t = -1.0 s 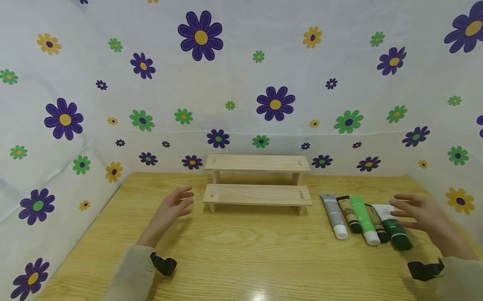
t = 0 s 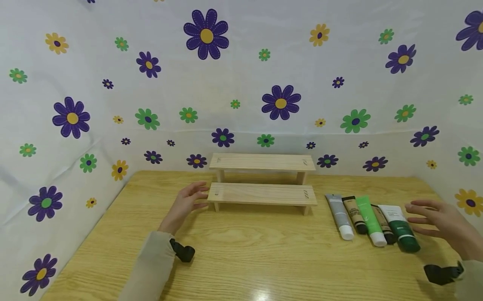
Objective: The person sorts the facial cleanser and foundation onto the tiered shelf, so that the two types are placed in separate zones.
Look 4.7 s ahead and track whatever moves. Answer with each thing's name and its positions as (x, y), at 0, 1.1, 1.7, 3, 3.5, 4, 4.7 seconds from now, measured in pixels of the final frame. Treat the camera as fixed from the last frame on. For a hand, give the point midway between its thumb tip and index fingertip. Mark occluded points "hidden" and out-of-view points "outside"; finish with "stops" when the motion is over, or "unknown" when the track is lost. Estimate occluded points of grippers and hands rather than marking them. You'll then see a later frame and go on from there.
white and dark green cleanser tube: (400, 228) (400, 228) (400, 228) hidden (407, 215) (391, 203) (369, 198)
left hand: (206, 186) (216, 183) stops

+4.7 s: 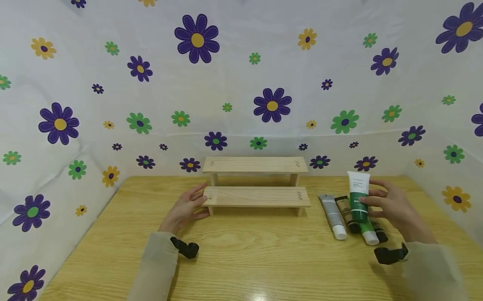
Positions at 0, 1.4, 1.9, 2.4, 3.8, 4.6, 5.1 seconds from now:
white and dark green cleanser tube: (359, 196) (319, 179) (312, 174) (301, 169) (271, 157) (257, 150) (246, 146)
right hand: (362, 188) (323, 171) (316, 167) (306, 162) (277, 153) (262, 150) (250, 148)

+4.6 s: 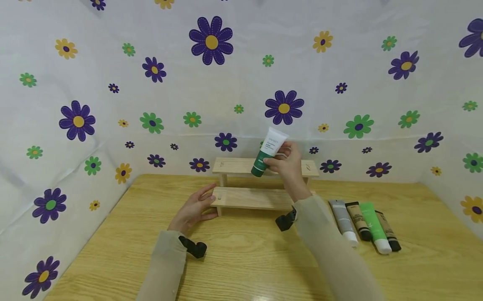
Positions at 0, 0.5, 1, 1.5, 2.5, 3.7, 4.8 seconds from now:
white and dark green cleanser tube: (267, 152) (256, 148) (246, 146) (236, 145) stops
right hand: (272, 153) (260, 149) (251, 146) (241, 143) (259, 149) (306, 158) (339, 171)

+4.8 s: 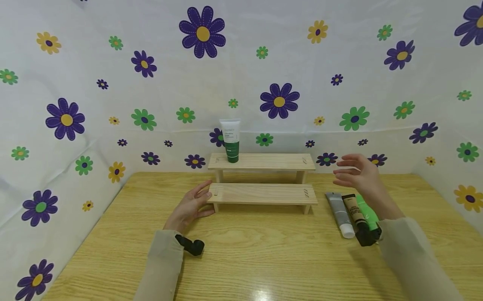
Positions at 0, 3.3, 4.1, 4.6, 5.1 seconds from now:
light green cleanser tube: (368, 212) (368, 218) (367, 205) (358, 196) (348, 181)
right hand: (335, 165) (365, 206) (367, 193) (360, 184) (351, 170)

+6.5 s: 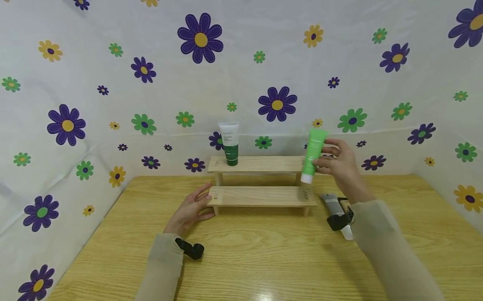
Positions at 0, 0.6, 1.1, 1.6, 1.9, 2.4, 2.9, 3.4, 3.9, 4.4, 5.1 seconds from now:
light green cleanser tube: (312, 156) (298, 149) (290, 145) (281, 144) (276, 144) (266, 144) (261, 142) stops
right hand: (318, 150) (303, 145) (296, 142) (285, 144) (279, 144) (270, 144) (265, 143) (270, 145) (280, 147) (290, 152) (303, 156)

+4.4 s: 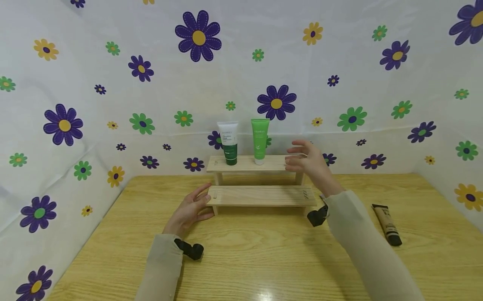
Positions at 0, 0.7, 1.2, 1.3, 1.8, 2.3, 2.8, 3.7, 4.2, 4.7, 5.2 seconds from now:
gray tube with white cap: (336, 210) (336, 210) (336, 210) (336, 210) (336, 210) (336, 210) (336, 210) (336, 210) (335, 214) (327, 212) (324, 213)
right hand: (290, 151) (303, 155) (312, 164) (314, 165) (325, 170) (333, 177) (337, 183) (341, 194) (341, 197) (331, 202) (324, 203)

